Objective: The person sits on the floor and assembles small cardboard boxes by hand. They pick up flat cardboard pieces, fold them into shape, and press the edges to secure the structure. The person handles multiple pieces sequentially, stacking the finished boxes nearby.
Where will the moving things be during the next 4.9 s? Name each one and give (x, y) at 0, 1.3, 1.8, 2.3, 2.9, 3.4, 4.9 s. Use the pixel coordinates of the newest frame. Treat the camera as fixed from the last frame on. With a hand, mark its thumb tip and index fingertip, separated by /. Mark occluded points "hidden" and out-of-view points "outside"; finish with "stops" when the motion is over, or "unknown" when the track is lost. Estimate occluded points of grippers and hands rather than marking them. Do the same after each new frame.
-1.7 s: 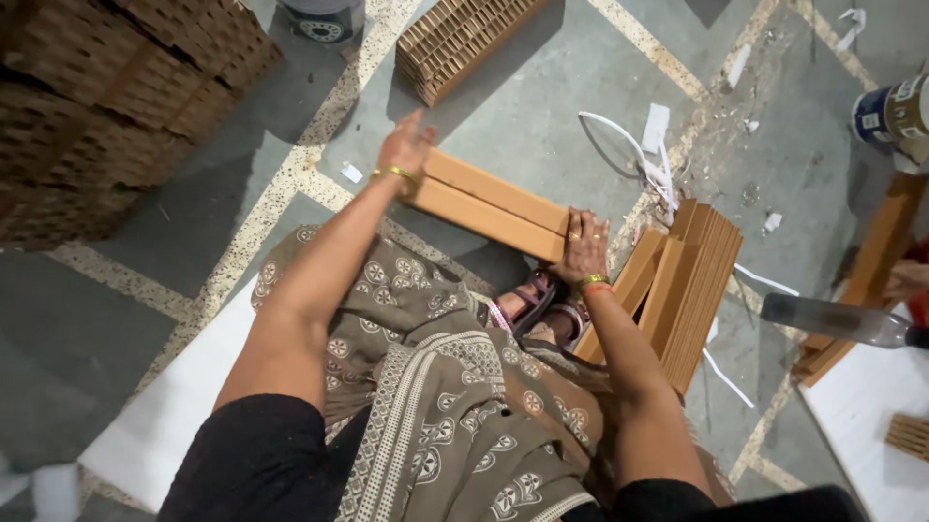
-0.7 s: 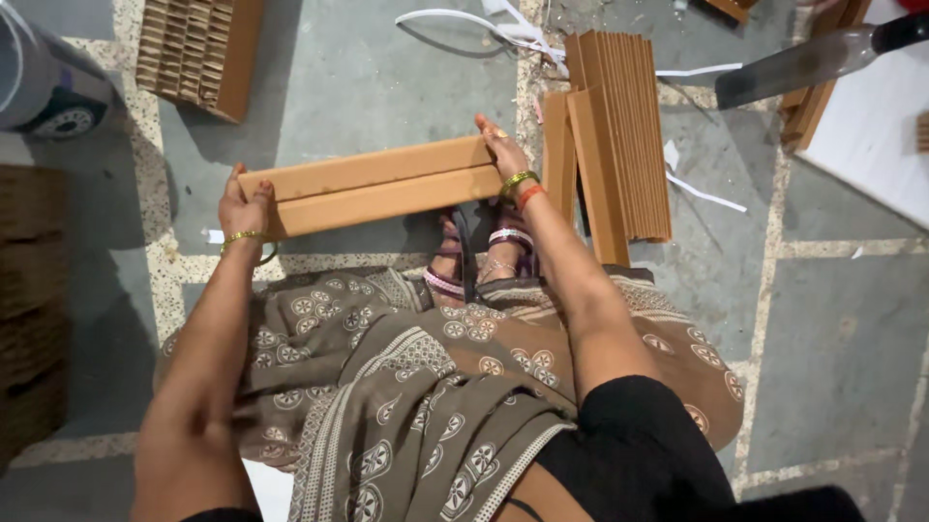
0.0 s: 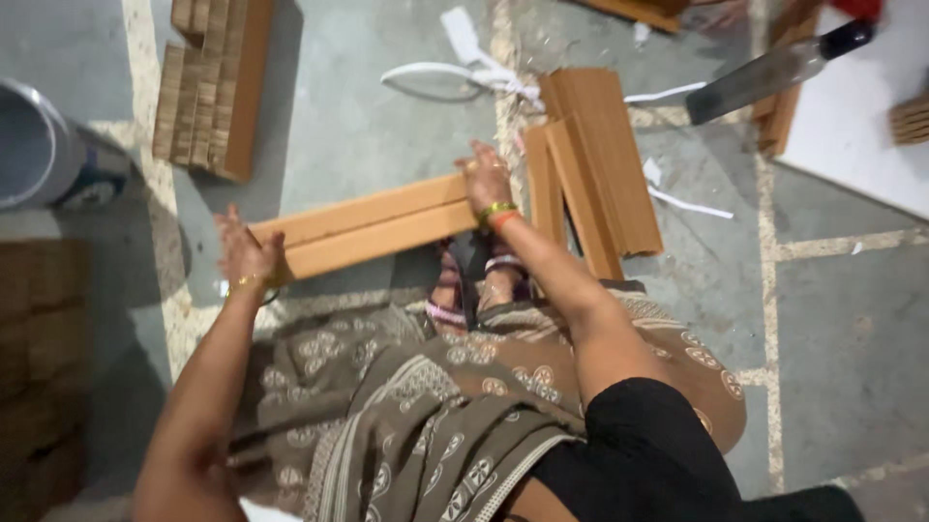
honeycomb cardboard block with brown edge strips: (369, 229) (394, 225) (384, 236) (340, 219) (353, 247) (359, 239) (380, 230)
left hand: (275, 227)/(239, 205) (327, 227)/(267, 182) (250, 237)/(260, 239) (162, 249)/(209, 247) (250, 244)/(229, 239) (333, 223)/(322, 209) (322, 226)/(305, 201)
right hand: (464, 169)/(462, 157) (472, 215)/(472, 176) (467, 181)/(475, 188) (469, 185)/(462, 192) (440, 211)/(448, 199) (395, 223)/(393, 192) (425, 198)/(426, 173)

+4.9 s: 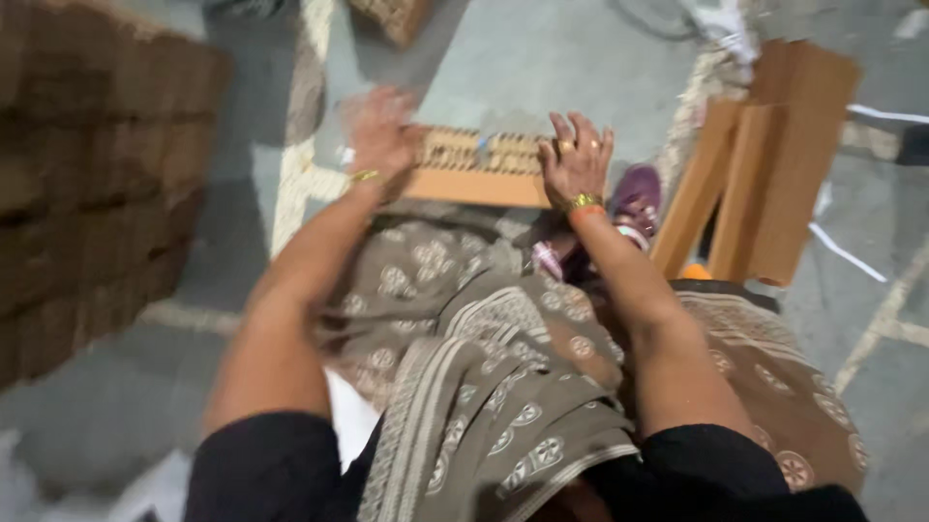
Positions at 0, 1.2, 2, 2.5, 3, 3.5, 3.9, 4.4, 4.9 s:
honeycomb cardboard block with brown edge strips: (476, 165) (468, 155) (464, 175) (471, 165) (460, 171) (472, 173) (466, 171) (474, 172) (462, 181)
left hand: (418, 140)/(410, 107) (477, 143)/(475, 111) (403, 140)/(395, 112) (402, 137)/(400, 121) (461, 157)/(462, 126) (474, 158)/(477, 129) (405, 144)/(403, 118) (409, 143)/(408, 127) (472, 160)/(462, 128)
right hand: (537, 147)/(549, 118) (484, 138)/(485, 110) (536, 150)/(548, 123) (548, 144)/(557, 122) (469, 149)/(474, 121) (478, 153)/(483, 126) (539, 143)/(549, 117) (547, 145)/(557, 121) (474, 156)/(473, 127)

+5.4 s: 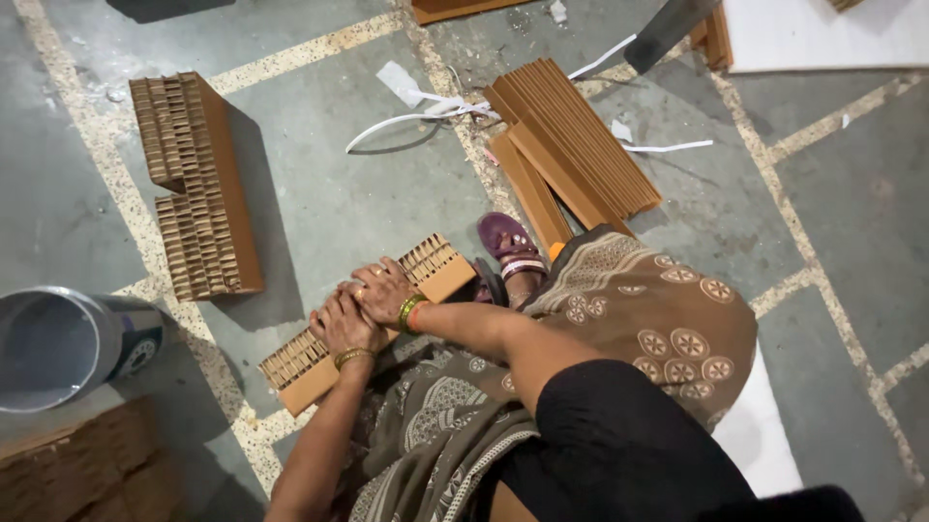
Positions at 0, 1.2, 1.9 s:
left hand: (365, 303)/(344, 286) (307, 339)/(291, 323) (370, 314)/(343, 294)
right hand: (358, 302)/(345, 284) (376, 282)/(370, 262) (360, 310)/(344, 292)

